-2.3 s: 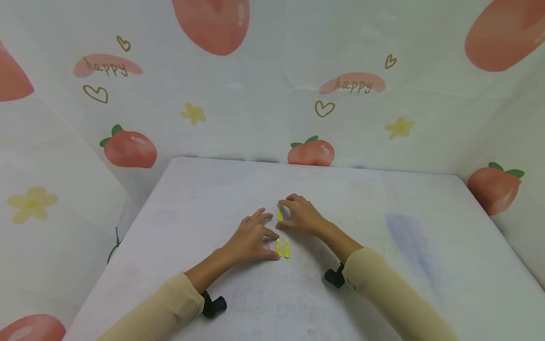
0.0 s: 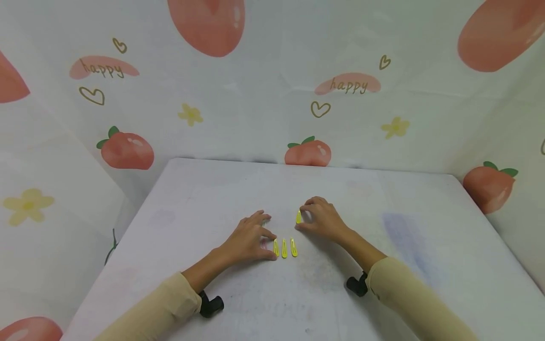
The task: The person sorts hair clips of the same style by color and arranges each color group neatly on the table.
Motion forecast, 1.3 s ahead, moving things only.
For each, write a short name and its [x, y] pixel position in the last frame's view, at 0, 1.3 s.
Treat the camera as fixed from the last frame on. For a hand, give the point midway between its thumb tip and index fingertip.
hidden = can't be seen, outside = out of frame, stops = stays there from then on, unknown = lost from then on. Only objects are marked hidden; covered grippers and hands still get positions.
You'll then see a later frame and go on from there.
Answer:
yellow snap hair clip: [299, 218] [302, 245]
right hand: [295, 220] [296, 248]

